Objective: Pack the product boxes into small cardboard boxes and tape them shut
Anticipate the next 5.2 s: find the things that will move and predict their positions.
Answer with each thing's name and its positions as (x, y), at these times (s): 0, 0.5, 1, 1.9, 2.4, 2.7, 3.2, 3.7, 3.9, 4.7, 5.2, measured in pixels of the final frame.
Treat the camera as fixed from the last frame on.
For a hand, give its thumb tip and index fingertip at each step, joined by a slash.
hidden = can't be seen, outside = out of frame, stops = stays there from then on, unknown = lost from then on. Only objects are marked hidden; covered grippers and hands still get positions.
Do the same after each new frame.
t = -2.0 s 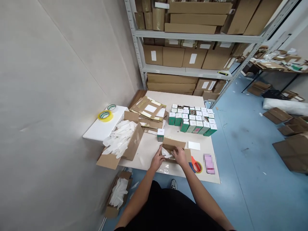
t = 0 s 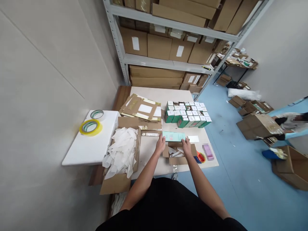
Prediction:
small cardboard box: (178, 153) (183, 152) (182, 153) (163, 188) (152, 205) (151, 202) (155, 195) (157, 192) (160, 187) (183, 157) (180, 152)
green and white product box: (174, 137) (181, 150) (181, 153) (162, 188) (152, 205) (151, 203) (156, 191) (157, 188) (159, 184) (179, 158) (178, 152)
white paper strip: (149, 167) (149, 167) (149, 167) (149, 168) (149, 168) (150, 164) (139, 164) (135, 166) (136, 166) (181, 158) (178, 151)
left hand: (164, 137)/(162, 132) (175, 149)/(170, 142) (174, 162)/(172, 159) (158, 205)/(158, 206) (147, 228)/(148, 227) (146, 223)/(147, 222) (150, 208)/(150, 208) (152, 204)/(152, 205) (155, 199)/(155, 199) (175, 168)/(175, 167) (171, 159)/(169, 153)
right hand: (182, 139)/(181, 137) (191, 150)/(193, 145) (194, 153)/(192, 147) (159, 169)/(156, 162) (149, 171)/(152, 166) (151, 164)/(152, 165) (141, 168)/(137, 163) (135, 171)/(134, 172) (135, 167)/(134, 167) (184, 157)/(183, 146) (193, 154)/(192, 146)

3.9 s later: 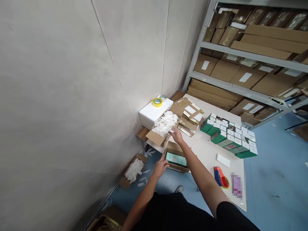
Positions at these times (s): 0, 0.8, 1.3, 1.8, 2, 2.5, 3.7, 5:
small cardboard box: (177, 158) (203, 154) (202, 152) (201, 153) (200, 153) (200, 151) (200, 154) (206, 156)
green and white product box: (176, 158) (200, 154) (201, 152) (201, 153) (200, 153) (199, 152) hidden hidden
white paper strip: (170, 132) (205, 154) (203, 151) (201, 152) (200, 151) (199, 151) hidden hidden
left hand: (168, 166)/(168, 166) (193, 159)/(193, 159) (192, 153)/(192, 149) (189, 155)/(192, 145) (186, 157)/(193, 147) (192, 152)/(192, 150) (196, 155)/(197, 151) (202, 159)/(202, 153)
right hand: (170, 131)/(168, 132) (206, 156)/(209, 147) (216, 163)/(218, 157) (211, 166)/(215, 163) (206, 166)/(211, 161) (204, 163)/(205, 161) (209, 161)/(214, 161) unknown

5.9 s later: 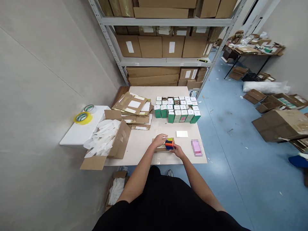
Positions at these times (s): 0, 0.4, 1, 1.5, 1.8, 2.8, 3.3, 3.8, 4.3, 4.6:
orange and blue tape dispenser: (170, 144) (170, 144) (170, 144) (170, 143) (170, 145) (166, 142) (165, 142) (164, 142) (166, 143) (183, 142)
right hand: (169, 150)/(168, 147) (169, 151)/(168, 147) (169, 151)/(168, 147) (169, 146)/(169, 143) (170, 146)/(169, 143) (165, 141)/(170, 142) (162, 142)/(169, 142) (163, 141)/(169, 142) (165, 143)/(171, 142) (181, 142)/(187, 142)

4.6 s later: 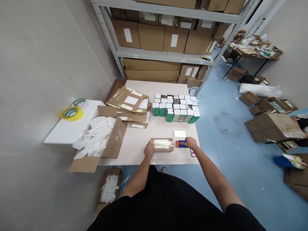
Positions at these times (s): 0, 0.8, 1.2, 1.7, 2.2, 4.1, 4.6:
small cardboard box: (162, 145) (152, 144) (146, 147) (151, 146) hidden (154, 144) (157, 143)
orange and blue tape dispenser: (181, 144) (164, 143) (146, 141) (152, 139) (167, 143) (151, 141) (168, 142)
left hand: (152, 143)/(152, 144) (140, 142)/(141, 144) (139, 138)/(141, 137) (145, 136)/(145, 135) unknown
right hand: (179, 143)/(185, 143) (163, 141)/(169, 143) (146, 139)/(153, 139) (151, 139)/(158, 137) (166, 142)/(172, 140) (150, 140)/(157, 139) (167, 141)/(173, 140)

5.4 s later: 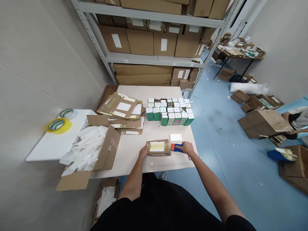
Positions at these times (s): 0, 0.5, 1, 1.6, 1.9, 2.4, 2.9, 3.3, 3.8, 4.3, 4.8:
small cardboard box: (158, 148) (147, 149) (153, 148) (154, 146) (154, 145) (154, 146) (153, 145) (153, 146) (153, 145) (156, 139) (156, 138)
orange and blue tape dispenser: (177, 148) (148, 144) (152, 144) (172, 142) (168, 142) (173, 143) (176, 145) (178, 151) stops
left hand: (148, 144)/(150, 145) (140, 140)/(142, 140) (145, 143)/(148, 145) (147, 142)/(148, 143) (147, 142)/(148, 143) (148, 143)/(149, 145) (146, 141)/(148, 143) (146, 141)/(148, 143) (147, 142)/(147, 143) (153, 150)/(146, 140) (156, 150)/(154, 142)
right hand: (176, 146)/(182, 148) (147, 143)/(154, 141) (152, 145)/(157, 139) (171, 143)/(174, 138) (165, 142)/(166, 137) (166, 145)/(167, 141) (177, 149)/(178, 147) (178, 155)/(178, 153) (160, 145)/(159, 144) (162, 145)/(163, 141) (168, 142)/(169, 136)

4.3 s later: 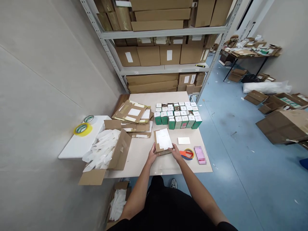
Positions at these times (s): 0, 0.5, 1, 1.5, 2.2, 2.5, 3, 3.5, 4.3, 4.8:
white label sheet: (184, 141) (184, 141) (184, 141) (183, 140) (184, 138) (186, 135) (183, 135) (177, 137) (170, 133) (155, 135)
left hand: (161, 152)/(154, 142) (164, 153)/(162, 145) (156, 154)/(159, 148) (149, 157)/(156, 151) (179, 140)/(180, 136) (182, 139)/(184, 134) (179, 138)/(182, 138) (175, 136)/(175, 136) (169, 131)/(166, 133) (154, 130)/(157, 130)
right hand: (169, 147)/(170, 143) (176, 145)/(176, 138) (185, 140)/(190, 140) (188, 141)/(189, 141) (189, 140)/(189, 142) (188, 140)/(188, 143) (187, 143)/(189, 135) (181, 136)/(180, 137) (177, 135)/(175, 135) (159, 136)/(158, 140)

